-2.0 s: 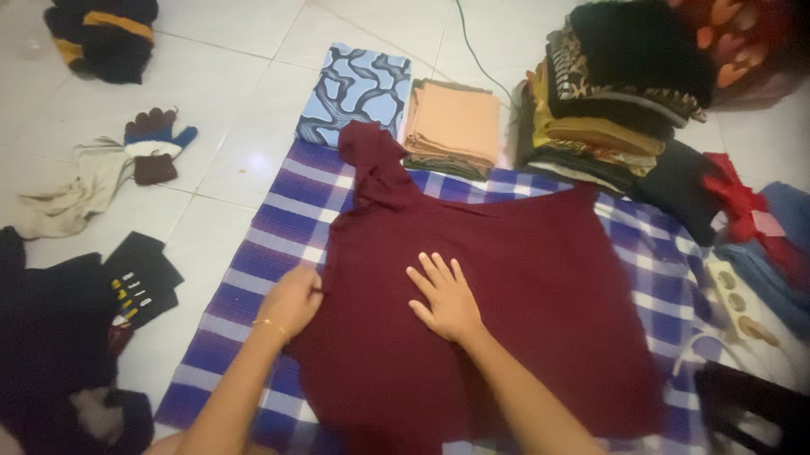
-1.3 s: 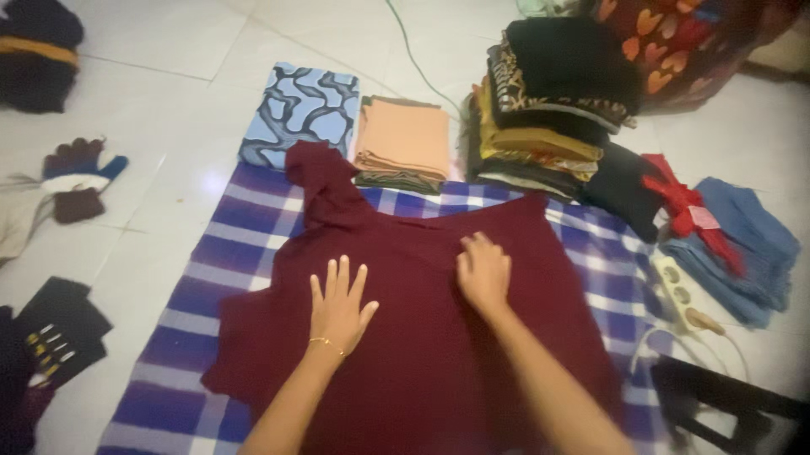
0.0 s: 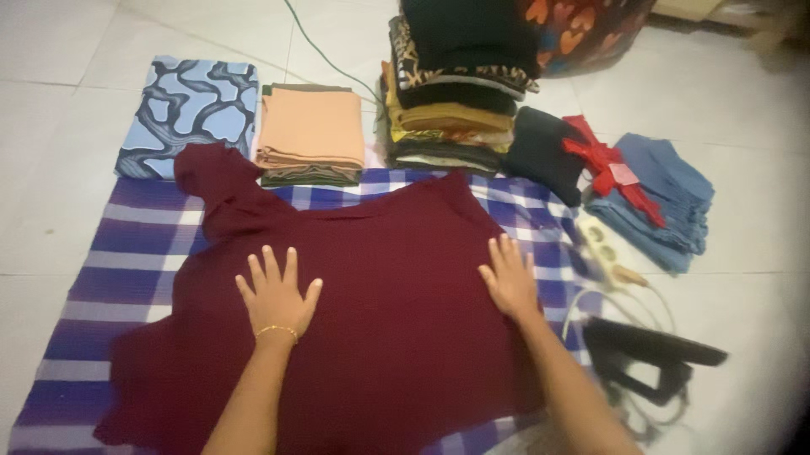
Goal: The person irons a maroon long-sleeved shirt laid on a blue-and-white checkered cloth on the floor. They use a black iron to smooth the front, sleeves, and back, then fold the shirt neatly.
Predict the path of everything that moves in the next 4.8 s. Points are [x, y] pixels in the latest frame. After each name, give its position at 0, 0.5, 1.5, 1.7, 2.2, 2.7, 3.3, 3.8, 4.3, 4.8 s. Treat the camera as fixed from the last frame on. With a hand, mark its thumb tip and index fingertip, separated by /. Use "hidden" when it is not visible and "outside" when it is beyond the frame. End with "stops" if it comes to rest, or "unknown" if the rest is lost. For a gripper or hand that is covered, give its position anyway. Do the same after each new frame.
maroon long-sleeved shirt: [339, 322] [347, 350] [370, 355] [368, 354] [369, 365] [373, 382] [373, 382] [373, 382] [356, 350] [347, 349]
black iron: [645, 356] [645, 356] [645, 356] [645, 356] [645, 356] [645, 356] [664, 339] [455, 420] [376, 419] [271, 440]
left hand: [317, 281]/[289, 249] [388, 380]/[373, 330] [417, 410]/[392, 352] [416, 412]/[391, 354] [419, 450]/[395, 379] outside/[400, 421] outside/[409, 430] [197, 444]/[189, 440] [212, 412]/[185, 419] [203, 421]/[200, 427]
right hand: [480, 268]/[493, 237] [529, 331]/[548, 311] [543, 304]/[560, 295] [530, 356]/[543, 321] [544, 348]/[547, 343] [577, 343]/[572, 344] [662, 347]/[687, 352] [458, 388]/[478, 365] [359, 385]/[391, 372] [248, 419]/[285, 401]

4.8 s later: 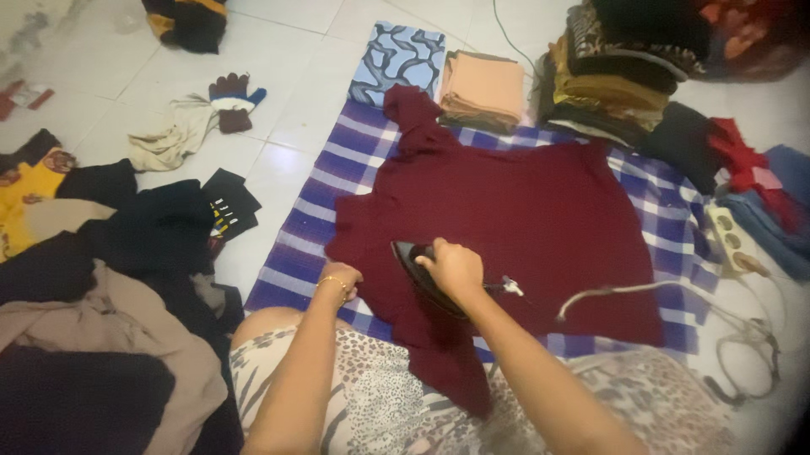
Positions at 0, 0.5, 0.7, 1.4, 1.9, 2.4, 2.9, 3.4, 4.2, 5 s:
black iron: [432, 274] [393, 290] [386, 301] [392, 272] [473, 266] [537, 303] [530, 303] [626, 291] [515, 248] [616, 308]
left hand: [360, 276]/[357, 280] [348, 258]/[338, 258] [344, 256]/[335, 261] [338, 259]/[331, 256] [336, 262]/[325, 253] [373, 254]/[359, 231] [450, 294]/[434, 261] [463, 290]/[442, 260] [427, 267]/[412, 238] [429, 268]/[411, 238]
right hand: [418, 259]/[441, 257] [382, 286]/[403, 273] [378, 303]/[398, 286] [381, 264]/[405, 258] [468, 246]/[493, 247] [525, 282]/[547, 282] [520, 287]/[546, 288] [616, 268]/[643, 276] [503, 234]/[529, 236] [609, 311]/[625, 300]

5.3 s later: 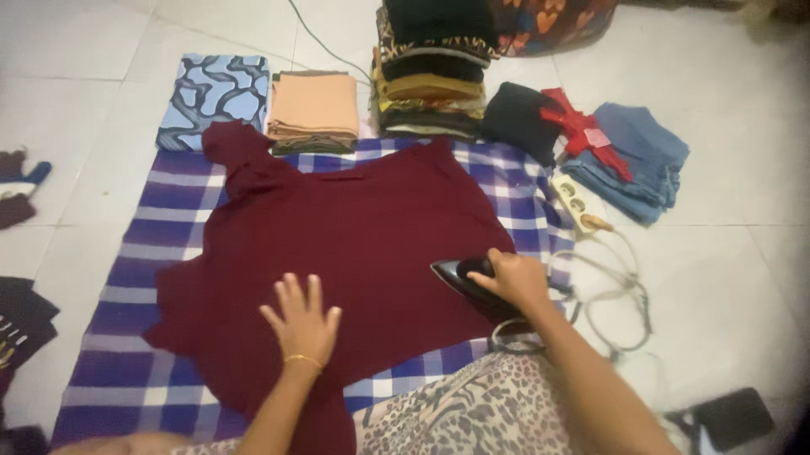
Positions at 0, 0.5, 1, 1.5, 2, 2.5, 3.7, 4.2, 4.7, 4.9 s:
maroon long-sleeved shirt: [342, 268] [342, 268] [342, 268] [331, 258] [324, 247] [318, 247] [327, 242] stops
black iron: [478, 283] [492, 243] [386, 251] [287, 257] [262, 215] [267, 233] [357, 197] [377, 188] [428, 189] [437, 199]
left hand: [336, 309]/[309, 277] [360, 310]/[347, 280] [227, 272]/[198, 252] [204, 255]/[193, 257] [205, 257]/[193, 258] [212, 242]/[199, 239] [179, 256]/[175, 244] [314, 230]/[291, 207] [309, 229]/[290, 207] [305, 230]/[287, 210]
right hand: [472, 275]/[498, 267] [481, 220]/[510, 222] [372, 249]/[391, 229] [270, 259]/[287, 234] [235, 208]/[258, 192] [244, 230]/[264, 211] [339, 178]/[363, 173] [359, 172]/[385, 166] [411, 169]/[436, 168] [430, 135]/[447, 146]

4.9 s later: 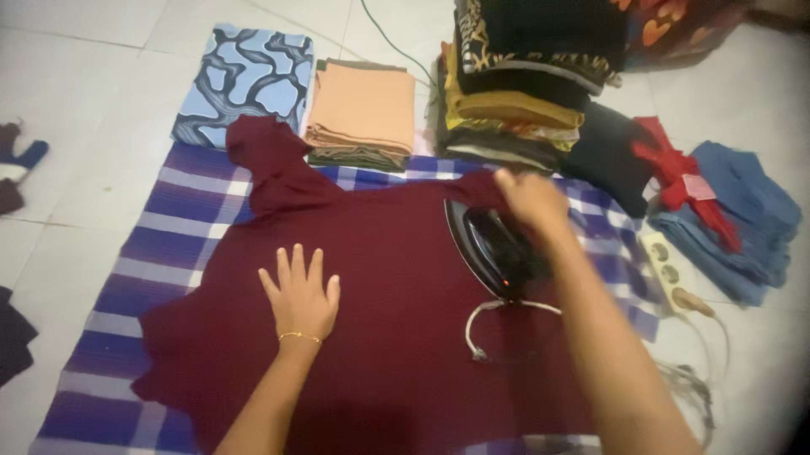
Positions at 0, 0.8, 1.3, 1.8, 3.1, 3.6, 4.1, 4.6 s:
black iron: [491, 249] [491, 249] [490, 247] [493, 224] [423, 214] [410, 214] [502, 216] [494, 283]
right hand: [499, 174]/[515, 188] [514, 187]/[509, 182] [491, 222]/[510, 213] [484, 195]/[510, 197] [408, 208]/[431, 193] [388, 207]/[417, 195] [489, 189]/[522, 193] [481, 266]/[507, 260]

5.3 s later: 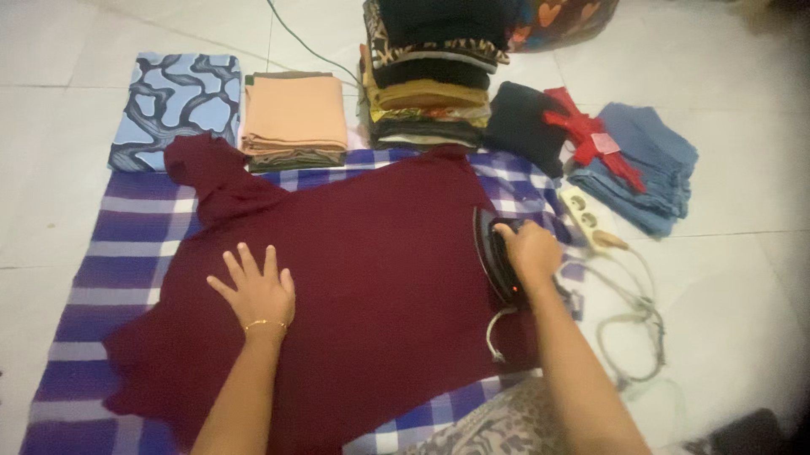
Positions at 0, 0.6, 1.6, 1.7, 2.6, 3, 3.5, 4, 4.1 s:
maroon long-sleeved shirt: [323, 296] [323, 296] [323, 296] [323, 296] [323, 296] [323, 296] [351, 305] [347, 299] [349, 298]
black iron: [504, 257] [523, 287] [531, 332] [550, 322] [650, 357] [651, 367] stops
left hand: [285, 274]/[266, 248] [405, 398]/[393, 353] [403, 405]/[361, 365] [402, 403]/[360, 364] outside/[644, 430] outside/[628, 436] outside/[362, 429] outside outside
right hand: [493, 226]/[520, 238] [515, 256]/[540, 268] [516, 316]/[541, 304] [538, 308]/[561, 295] [656, 377]/[660, 376] [654, 391]/[693, 398] [509, 376]/[511, 363] [524, 338]/[524, 334] [525, 336]/[525, 330]

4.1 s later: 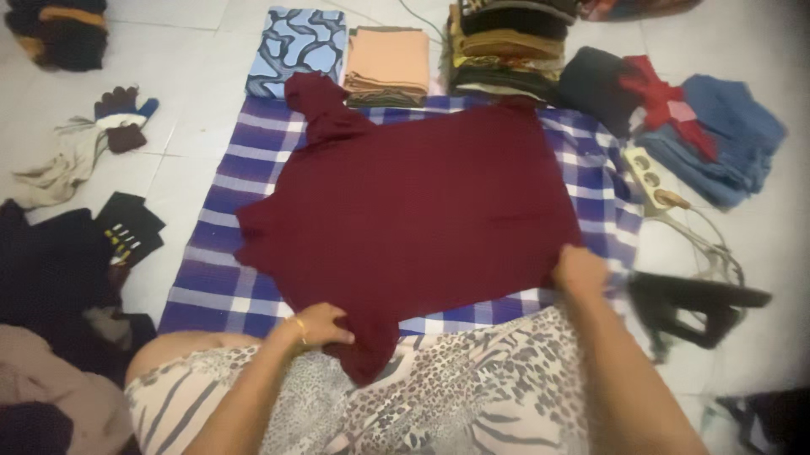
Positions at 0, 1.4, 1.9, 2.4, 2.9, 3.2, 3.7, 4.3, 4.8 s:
maroon long-sleeved shirt: [410, 212] [411, 183] [414, 180] [408, 182] [406, 187] [403, 187] [402, 188] [408, 186] [414, 185]
left hand: [346, 338]/[344, 323] [338, 237]/[314, 221] [319, 171]/[321, 181] [292, 250]/[281, 246] [287, 248]/[282, 247] [288, 255]/[279, 251] [288, 252]/[275, 248] [291, 256]/[288, 264] [266, 247]/[261, 261]
right hand: [564, 262]/[565, 259] [547, 196]/[566, 185] [459, 195]/[464, 182] [563, 189]/[580, 186] [549, 202]/[569, 206] [561, 192]/[573, 180] [551, 202]/[562, 193] [569, 199]/[569, 197] [560, 190]/[572, 179]

